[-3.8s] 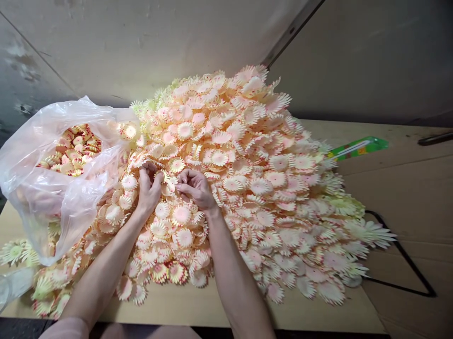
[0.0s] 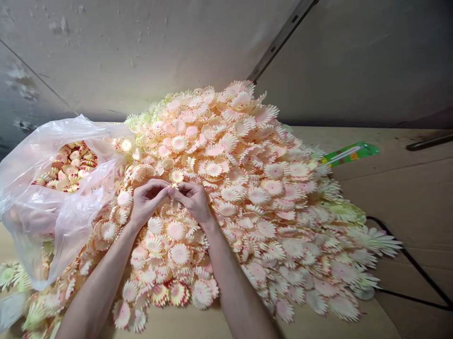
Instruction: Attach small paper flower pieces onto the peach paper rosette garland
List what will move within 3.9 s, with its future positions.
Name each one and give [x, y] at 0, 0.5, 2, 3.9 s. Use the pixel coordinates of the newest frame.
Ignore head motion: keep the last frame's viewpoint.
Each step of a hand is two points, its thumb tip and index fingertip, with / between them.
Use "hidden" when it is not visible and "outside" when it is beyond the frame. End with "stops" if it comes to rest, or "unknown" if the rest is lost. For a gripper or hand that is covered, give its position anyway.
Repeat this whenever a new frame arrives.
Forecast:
small stack of pale paper flower pieces: [169, 188] [152, 179] [172, 189] [151, 180]
left hand: [171, 191]/[170, 189] [157, 179]/[155, 177] [171, 191]/[169, 190] [154, 179]/[155, 184]
right hand: [169, 193]/[175, 198] [174, 196]/[186, 197] [173, 194]/[173, 195] [179, 194]/[194, 202]

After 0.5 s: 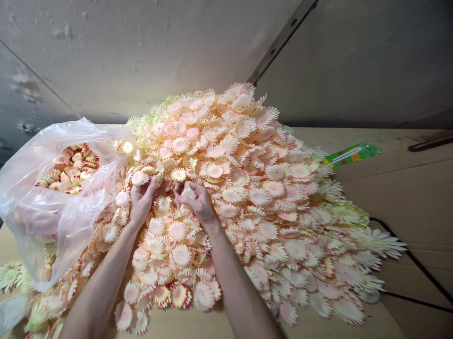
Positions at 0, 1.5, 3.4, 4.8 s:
small stack of pale paper flower pieces: [153, 181] [173, 191] [152, 182] hidden
left hand: [158, 180]/[156, 179] [172, 192]/[171, 192] [155, 180]/[157, 185] unknown
right hand: [175, 197]/[187, 198] [175, 196]/[174, 197] [180, 195]/[196, 203] [188, 195]/[198, 204]

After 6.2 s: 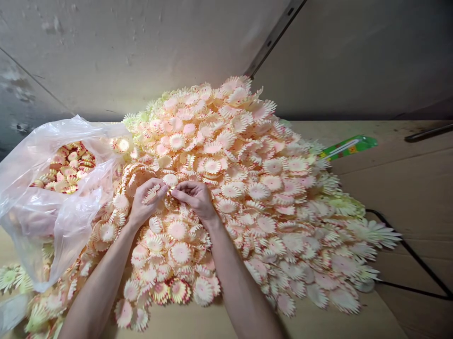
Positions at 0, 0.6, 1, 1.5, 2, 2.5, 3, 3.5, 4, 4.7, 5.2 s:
small stack of pale paper flower pieces: [168, 189] [172, 189] [172, 189] [169, 191] [155, 181] [154, 180] [169, 188] [151, 180] [153, 180] [148, 178] [167, 190]
left hand: [167, 188]/[166, 190] [168, 189]/[167, 190] [168, 190]/[168, 192] [165, 185]/[165, 190] [158, 179]/[158, 183] [158, 179]/[158, 183] [167, 186]/[167, 190] [153, 178]/[154, 183] [156, 178]/[156, 183] [149, 177]/[151, 183] [165, 185]/[163, 191]
right hand: [173, 193]/[175, 195] [175, 191]/[174, 193] [175, 192]/[175, 194] [173, 194]/[174, 197] [185, 199]/[186, 201] [190, 187]/[193, 199] [170, 194]/[172, 197] [175, 198]/[178, 200] [190, 191]/[197, 202] [181, 193]/[188, 197] [173, 197]/[177, 199]

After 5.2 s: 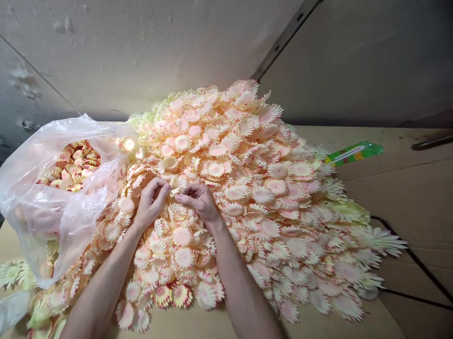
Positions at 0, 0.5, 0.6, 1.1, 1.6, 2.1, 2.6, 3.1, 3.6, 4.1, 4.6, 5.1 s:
heap of peach paper rosettes: [236, 195] [236, 195] [236, 195] [236, 195] [236, 195] [219, 197] [217, 198] [216, 202] [216, 202] [216, 202] [219, 186] [218, 184]
small stack of pale paper flower pieces: [172, 190] [153, 177] [153, 177] [165, 176] [165, 177] [164, 177] [163, 176] hidden hidden hidden hidden hidden
small stack of red-tipped flower pieces: hidden hidden hidden hidden [190, 297] [192, 260] [194, 225] [196, 192] [175, 190] [158, 177] stops
large red-edged yellow paper rosette: [183, 295] [183, 295] [183, 295] [183, 295] [193, 299] [186, 309] stops
left hand: [171, 185]/[168, 192] [155, 176]/[155, 181] [159, 178]/[159, 178] [166, 186]/[166, 175] [165, 185]/[165, 175] [164, 185]/[164, 174] [161, 182]/[163, 173] [177, 201]/[172, 179] [170, 196]/[175, 182] [160, 183]/[153, 170] [157, 179]/[153, 164] [158, 180]/[155, 167]
right hand: [178, 197]/[182, 200] [189, 192]/[193, 198] [187, 189]/[188, 192] [164, 297]/[164, 290] [190, 307]/[181, 295] [177, 272]/[156, 245] [176, 263]/[169, 259] [200, 203]/[199, 198] [179, 196]/[175, 193] [198, 255]/[196, 225] [216, 230]/[210, 212] [296, 151]/[363, 124]

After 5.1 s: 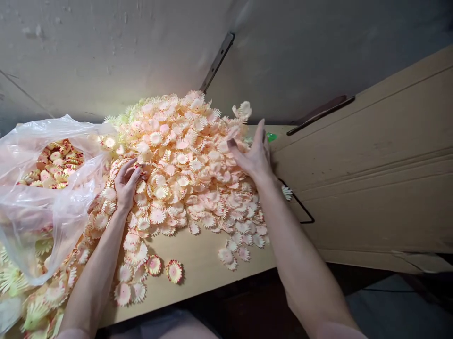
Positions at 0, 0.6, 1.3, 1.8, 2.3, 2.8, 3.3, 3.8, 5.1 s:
heap of peach paper rosettes: [188, 173] [189, 170] [189, 174] [188, 173] [187, 172] [186, 170] [197, 154] stops
small stack of red-tipped flower pieces: [139, 169] [141, 167] [144, 168] [146, 168] [144, 167] [143, 167] [142, 170] [149, 173] [159, 178]
left hand: [141, 171]/[137, 161] [144, 171]/[139, 160] [146, 174]/[140, 161] [149, 175]/[142, 163] [148, 175]/[141, 162] [148, 175]/[142, 164] [148, 174]/[144, 168] [151, 177]/[148, 170] [161, 184]/[157, 174]
right hand: [231, 141]/[262, 122] [221, 239]/[243, 215] [231, 202]/[249, 177] [218, 203]/[250, 178] unknown

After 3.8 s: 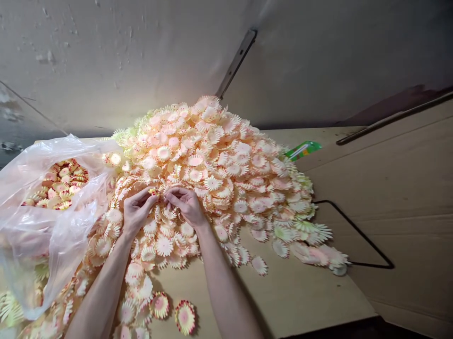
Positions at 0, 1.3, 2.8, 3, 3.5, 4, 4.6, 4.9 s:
small stack of red-tipped flower pieces: [156, 192] [166, 198] stops
left hand: [158, 197]/[155, 188] [167, 207]/[164, 193] [168, 211]/[166, 193] [168, 211]/[166, 190] [168, 208]/[164, 192] [169, 208]/[165, 195] [168, 209]/[166, 194] [166, 204]/[168, 192]
right hand: [167, 196]/[165, 197] [169, 204]/[170, 199] [172, 200]/[173, 197] [171, 200]/[173, 198] [170, 201]/[172, 198] [170, 203]/[172, 197] [171, 201]/[174, 198] [172, 198]/[178, 197]

